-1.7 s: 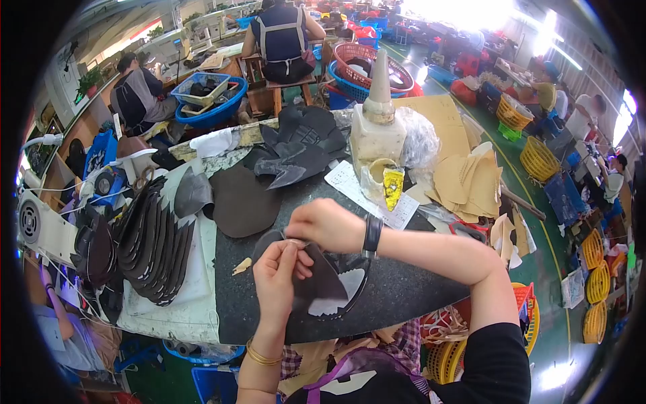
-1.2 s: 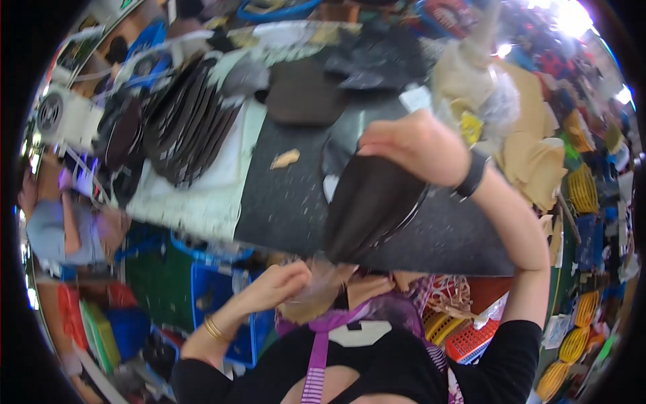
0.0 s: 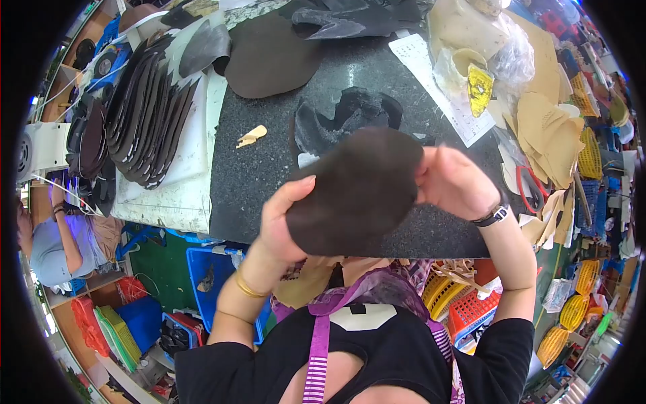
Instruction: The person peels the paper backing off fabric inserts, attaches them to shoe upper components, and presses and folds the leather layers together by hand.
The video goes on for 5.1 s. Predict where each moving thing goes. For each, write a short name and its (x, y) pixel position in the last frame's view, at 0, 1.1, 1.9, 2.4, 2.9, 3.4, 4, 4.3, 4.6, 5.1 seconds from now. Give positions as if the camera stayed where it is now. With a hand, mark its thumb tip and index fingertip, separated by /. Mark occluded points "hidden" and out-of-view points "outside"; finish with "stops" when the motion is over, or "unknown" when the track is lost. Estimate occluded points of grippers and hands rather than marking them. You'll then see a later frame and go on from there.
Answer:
dark brown lining piece: (355, 192) (376, 208) (343, 191) (345, 182) (351, 179) (419, 154) stops
black leather shoe upper: (348, 18) (348, 18) (348, 18) (348, 18) (348, 18) (336, 12) (371, 164) (369, 162) (369, 160) (345, 165)
white serrated fabric insert: hidden hidden hidden hidden hidden hidden hidden (542, 121) (543, 123) (442, 219)
left hand: (296, 183)/(349, 162) (360, 264)/(386, 251) (297, 133)/(293, 147) (295, 126)/(276, 125) (369, 219)/(375, 191) (346, 38)/(352, 25) (339, 216)/(360, 205) (354, 211)/(365, 202) (358, 211)/(368, 201) (415, 233)/(419, 192)
right hand: (439, 152)/(397, 160) (407, 151)/(398, 126) (392, 171)/(399, 179) (391, 161)/(398, 173) (416, 157)/(422, 163) (401, 143)/(411, 129) (483, 175)/(487, 169) (527, 135)/(528, 136) (517, 137)/(518, 137) (485, 213)/(481, 191)

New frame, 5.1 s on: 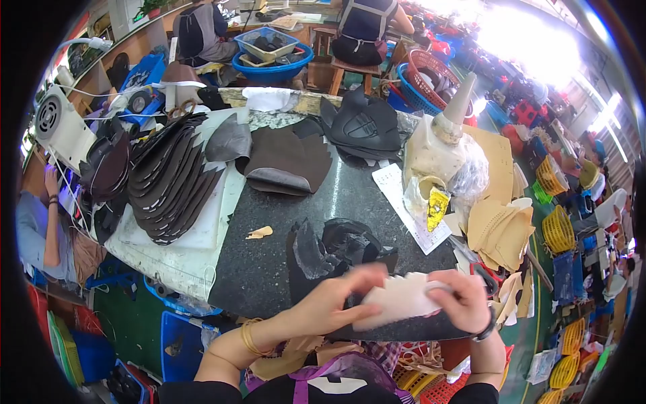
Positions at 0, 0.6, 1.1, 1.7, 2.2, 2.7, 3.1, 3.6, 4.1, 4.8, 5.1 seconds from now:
white serrated fabric insert: (399, 300) (345, 305) (345, 319) (325, 356) (330, 318) (333, 297) (328, 287) (332, 291) (336, 287) (333, 299) (333, 299)
tan backing paper: hidden hidden (350, 303) (265, 354) (277, 358) stops
dark brown lining piece: (286, 162) (286, 162) (286, 162) (286, 162) (286, 162) (286, 162) (286, 162) (286, 162) (286, 162) (302, 198) (293, 210)
left hand: (379, 308)/(383, 283) (346, 300)/(336, 311) (343, 330)/(336, 343) (253, 324)/(244, 337) (305, 309)/(315, 292) (326, 274)/(316, 264) (322, 267)/(317, 256) (324, 272)/(318, 261) (323, 338)/(340, 313) (286, 187)/(283, 179) (268, 216)/(309, 231)
right hand: (430, 293)/(426, 280) (367, 296)/(357, 271) (357, 335)/(357, 315) (377, 372)/(373, 362) (384, 327)/(388, 321) (368, 309)/(378, 309) (363, 298)/(376, 296) (365, 303)/(378, 300) (373, 292)/(388, 286) (317, 201)/(318, 184) (310, 256)/(293, 231)

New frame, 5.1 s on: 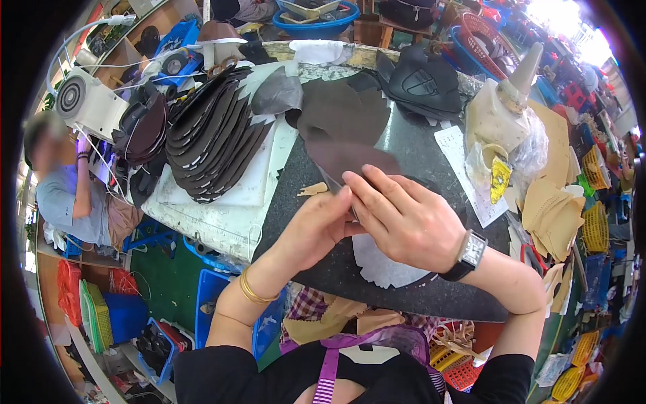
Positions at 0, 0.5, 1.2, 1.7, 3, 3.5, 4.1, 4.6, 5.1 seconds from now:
dark brown lining piece: (351, 167) (366, 210) (381, 234) (378, 229) (386, 233) (380, 207) (408, 209) (391, 254) (410, 252)
clear plastic backing film: hidden hidden hidden hidden hidden (361, 260) (409, 271) (320, 285) hidden
left hand: (331, 171)/(374, 191) (342, 232)/(360, 263) (383, 208)/(387, 219) (371, 184)/(381, 196) (380, 183)/(390, 195) (298, 245)/(308, 250) (381, 284)/(385, 281) (277, 328)/(281, 323) (330, 297)/(383, 304)
right hand: (375, 220)/(358, 190) (400, 251)/(383, 208) (398, 220)/(398, 201) (382, 184)/(384, 180) (385, 172)/(390, 174) (381, 165)/(395, 166) (414, 167)/(425, 173) (397, 209)/(411, 200) (407, 234)/(413, 221)

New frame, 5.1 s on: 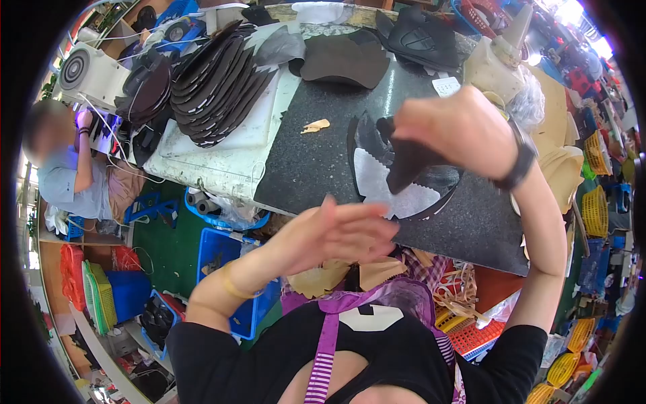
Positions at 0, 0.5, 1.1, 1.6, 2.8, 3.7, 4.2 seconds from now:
dark brown lining piece: (412, 162) (402, 217) (388, 202) (394, 191) (404, 187) (450, 151) (450, 151)
black leather shoe upper: (419, 37) (419, 37) (419, 37) (419, 37) (419, 37) (430, 54) outside
bunch of black leather shoe uppers: (421, 58) (421, 58) (421, 58) (421, 58) (421, 58) (421, 58) (436, 57)
left hand: (334, 192)/(388, 215) (374, 141)/(427, 159) (356, 143)/(354, 146) (366, 126)/(354, 132) (395, 187)/(412, 133) (428, 40)/(425, 39) outside
right hand: (407, 133)/(413, 125) (480, 127)/(421, 153) (431, 194)/(423, 187) (428, 171)/(430, 181) (451, 163)/(465, 152) (433, 72)/(443, 74) (444, 70)/(439, 68)

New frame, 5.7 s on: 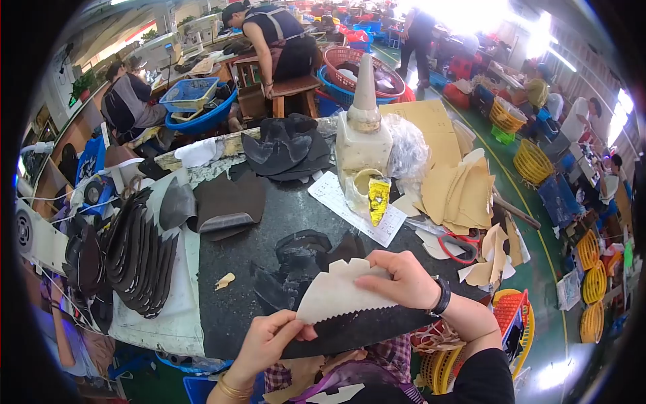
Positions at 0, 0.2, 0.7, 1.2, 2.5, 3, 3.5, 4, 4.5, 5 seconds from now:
white serrated fabric insert: (343, 291) (325, 340) (312, 369) (300, 320) (309, 325) stops
tan backing paper: hidden hidden (267, 366) (289, 388) stops
dark brown lining piece: (228, 205) (228, 205) (228, 205) (228, 205) (247, 222) (283, 248) (271, 298) (282, 292) (300, 284) (303, 279)
left hand: (304, 323)/(310, 329) (305, 329)/(314, 334) (235, 341)/(238, 355) (282, 304)/(272, 304) (211, 231)/(204, 220) (227, 289)/(286, 306) (258, 294)/(261, 300) (251, 270)/(260, 269) (251, 262)/(262, 266) (257, 259)/(267, 262)
right hand: (358, 284)/(362, 270) (336, 310)/(314, 281) (372, 371)/(365, 365) (334, 307)/(343, 299) (259, 229)/(270, 218) (274, 290)/(245, 261) (261, 326)/(244, 288) (262, 272)/(253, 261) (265, 262)/(260, 252) (275, 256)/(268, 248)

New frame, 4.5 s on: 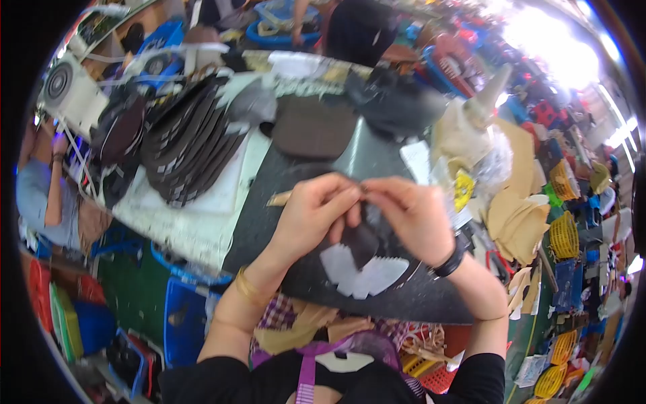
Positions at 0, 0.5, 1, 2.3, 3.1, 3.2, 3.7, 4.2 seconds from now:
dark brown lining piece: (358, 234) (352, 232) (349, 236) (360, 245) (352, 242) (359, 255) (355, 259) (358, 253)
left hand: (355, 191)/(362, 200) (362, 191)/(367, 198) (363, 192)/(366, 201) (309, 318)/(349, 333) (293, 224)/(329, 208) (310, 248)/(348, 235) (317, 218)/(316, 223) (324, 211)/(312, 212)
right hand: (373, 198)/(370, 185) (380, 196)/(375, 186) (373, 194)/(373, 187) (386, 251)/(393, 240) (430, 255)/(438, 244) (429, 266)/(439, 257) (410, 254)/(410, 252) (413, 245)/(413, 247)

